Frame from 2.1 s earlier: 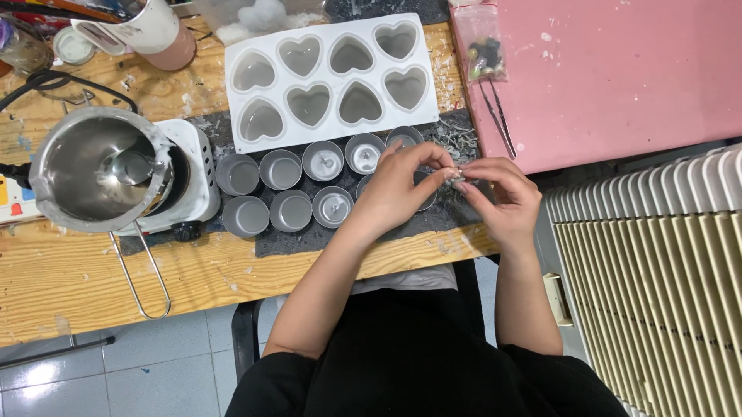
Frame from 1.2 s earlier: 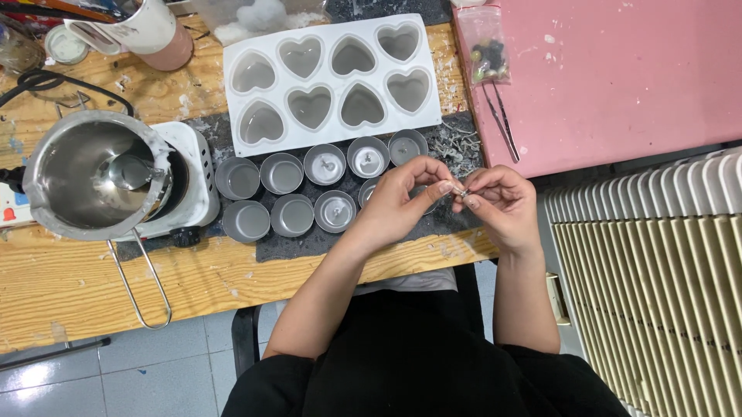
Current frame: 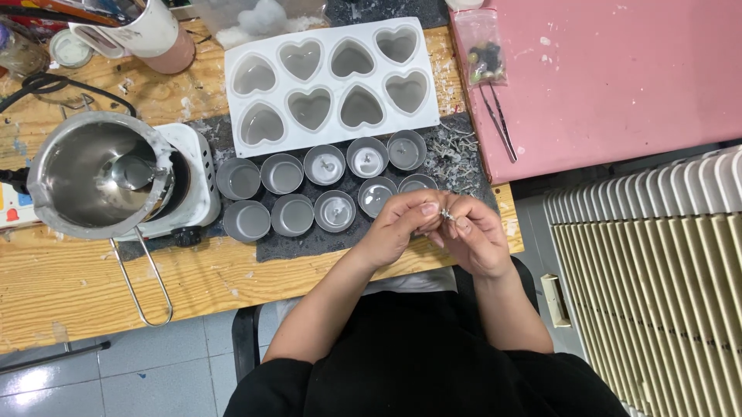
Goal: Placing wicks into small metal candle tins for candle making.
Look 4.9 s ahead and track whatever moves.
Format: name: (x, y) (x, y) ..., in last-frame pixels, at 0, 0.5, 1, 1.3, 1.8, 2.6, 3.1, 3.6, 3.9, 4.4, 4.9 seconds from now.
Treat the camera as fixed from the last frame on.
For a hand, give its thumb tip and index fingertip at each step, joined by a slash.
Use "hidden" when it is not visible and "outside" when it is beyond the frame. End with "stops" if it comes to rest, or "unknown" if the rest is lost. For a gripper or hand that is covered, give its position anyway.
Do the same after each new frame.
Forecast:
short candle wick with metal tab: (445, 214) (443, 232) (434, 200) (434, 183) (437, 172) (458, 212) (450, 215) (439, 183) (415, 149) (365, 125) (362, 148)
left hand: (433, 207)/(444, 222) (429, 222)/(415, 241) (429, 195)/(440, 192) (434, 188)/(431, 180) (434, 177)/(432, 164) (453, 216)/(457, 205) (438, 209)/(442, 192) (435, 197)/(435, 183) (408, 159)/(405, 146) (365, 134)/(360, 120) (359, 157)/(351, 145)
right hand: (463, 222)/(456, 232) (470, 235)/(463, 246) (484, 206)/(482, 208) (464, 198)/(471, 187) (445, 191)/(446, 174) (461, 226)/(465, 221) (449, 229)/(462, 216) (447, 210)/(457, 180) (427, 156)/(422, 140) (372, 131)/(371, 117) (373, 155)/(370, 141)

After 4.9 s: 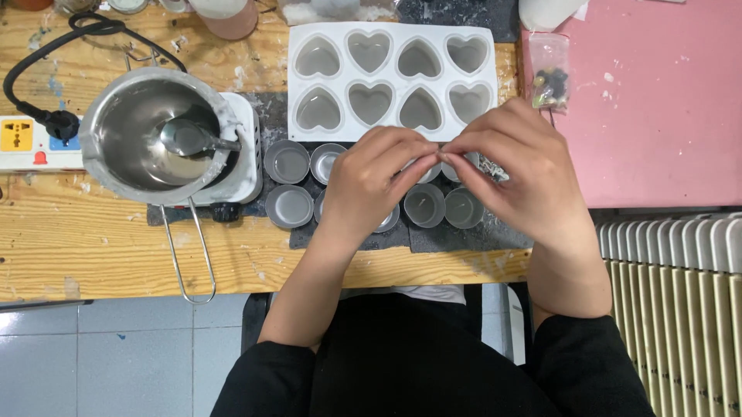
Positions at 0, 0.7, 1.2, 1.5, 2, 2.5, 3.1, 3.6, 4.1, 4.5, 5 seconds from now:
short candle wick with metal tab: (441, 152) (361, 219) (337, 218) (337, 208) (333, 208) hidden hidden hidden hidden hidden hidden
left hand: (434, 160)/(430, 146) (365, 224)/(355, 210) (341, 228)/(328, 212) (341, 232)/(318, 195) (346, 230)/(323, 191) stops
right hand: (450, 161)/(453, 146) (377, 224)/(372, 214) (355, 223)/(349, 214) (353, 213)/(347, 203) (344, 216)/(342, 209) stops

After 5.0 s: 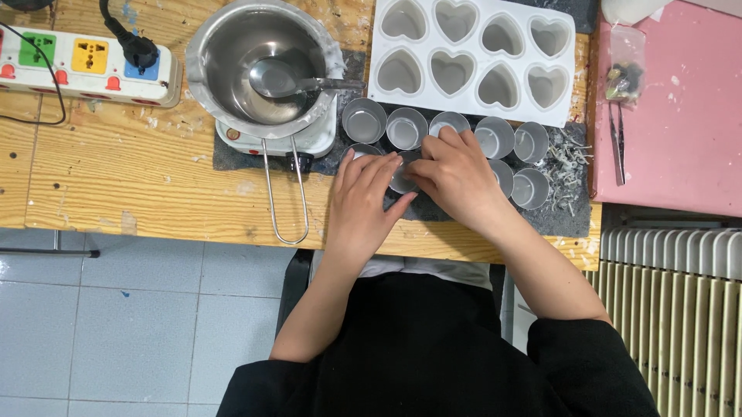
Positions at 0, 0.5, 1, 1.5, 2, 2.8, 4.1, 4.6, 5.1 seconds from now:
left hand: (411, 198)/(398, 158) (438, 205)/(426, 158) (546, 207)/(557, 180) (553, 185)/(559, 178) (553, 183)/(562, 174) (578, 175)/(578, 167) (546, 171)/(567, 149) (554, 164)/(558, 150) (576, 166)/(589, 148)
right hand: (413, 183)/(413, 175) (554, 174)/(566, 161) (587, 196)/(598, 182) (556, 202)/(573, 189) (575, 198)/(587, 188) (584, 190)/(593, 182) (600, 157)/(605, 147) (580, 164)/(587, 156) (601, 170)/(610, 165)

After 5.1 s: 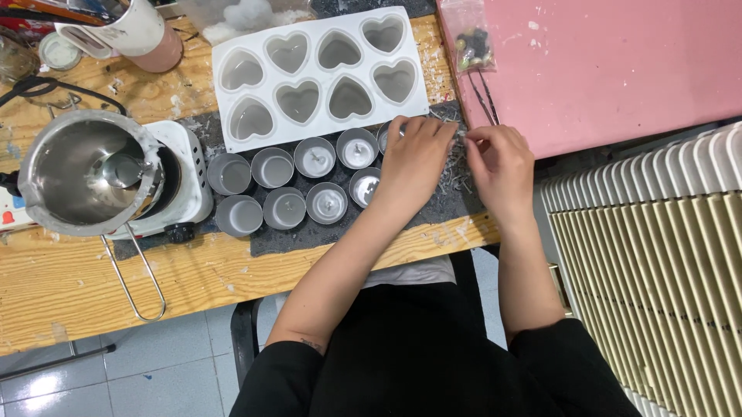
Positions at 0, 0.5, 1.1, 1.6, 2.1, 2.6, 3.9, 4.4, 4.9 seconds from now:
short candle wick with metal tab: (463, 134) (469, 151) (491, 155) (479, 166) (452, 175) (416, 200) (320, 208) (274, 194) (289, 194)
left hand: (448, 145)/(453, 125) (466, 155)/(466, 136) (455, 141)/(458, 131) (474, 173)/(479, 153) (446, 189)/(448, 166) (409, 212)/(404, 185) (323, 228)/(306, 198) (289, 203)/(264, 180) (293, 206)/(286, 188)
right hand: (469, 142)/(473, 136) (479, 156)/(480, 147) (508, 159)/(503, 157) (494, 167)/(484, 166) (466, 173)/(467, 172) (431, 202)/(432, 194) (342, 205)/(336, 197) (289, 190)/(283, 181) (300, 191)/(294, 185)

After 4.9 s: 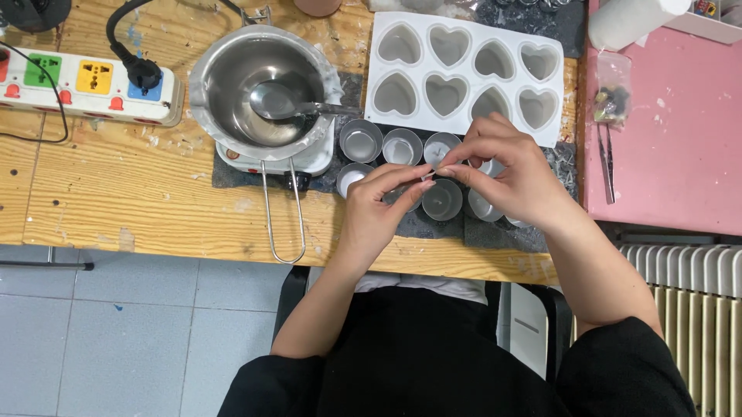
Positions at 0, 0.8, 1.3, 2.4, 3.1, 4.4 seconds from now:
short candle wick with metal tab: (431, 174) (414, 150) hidden hidden hidden hidden
left hand: (427, 187)/(427, 167) (408, 178)/(394, 136) (411, 173)/(394, 120) stops
right hand: (448, 175)/(446, 167) (428, 157)/(428, 147) (419, 147)/(411, 141) (417, 146)/(406, 142) (413, 150)/(405, 143) (412, 150)/(404, 143)

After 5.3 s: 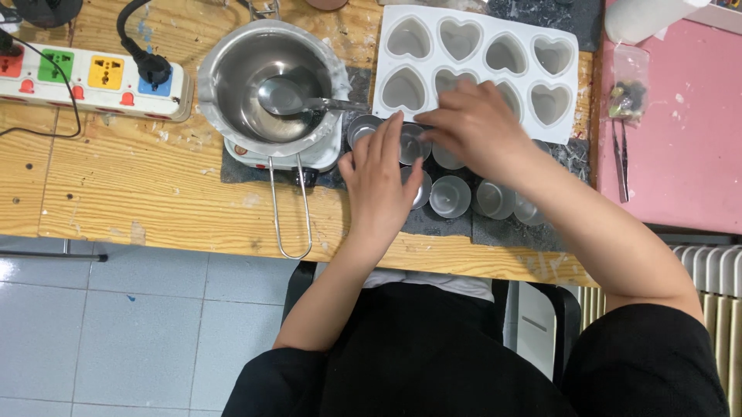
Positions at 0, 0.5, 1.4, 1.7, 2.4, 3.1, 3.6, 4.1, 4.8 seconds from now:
short candle wick with metal tab: hidden hidden hidden (588, 196) (608, 213) (605, 213) (672, 213) (600, 202) (574, 222)
left hand: (420, 164)/(397, 112) (492, 201)/(493, 179) (560, 196)/(570, 180) (585, 194)/(598, 171) (610, 197)/(615, 205) (611, 211)/(605, 204) (586, 214)/(589, 207) (585, 213)/(599, 195) (573, 233)/(580, 216)
right hand: (426, 141)/(422, 121) (613, 178)/(624, 160) (568, 205)/(577, 197) (588, 202)/(596, 201) (613, 225)/(609, 224) (602, 219)/(603, 222) (677, 232)/(672, 231) (584, 222)/(610, 203) (576, 229)/(588, 220)

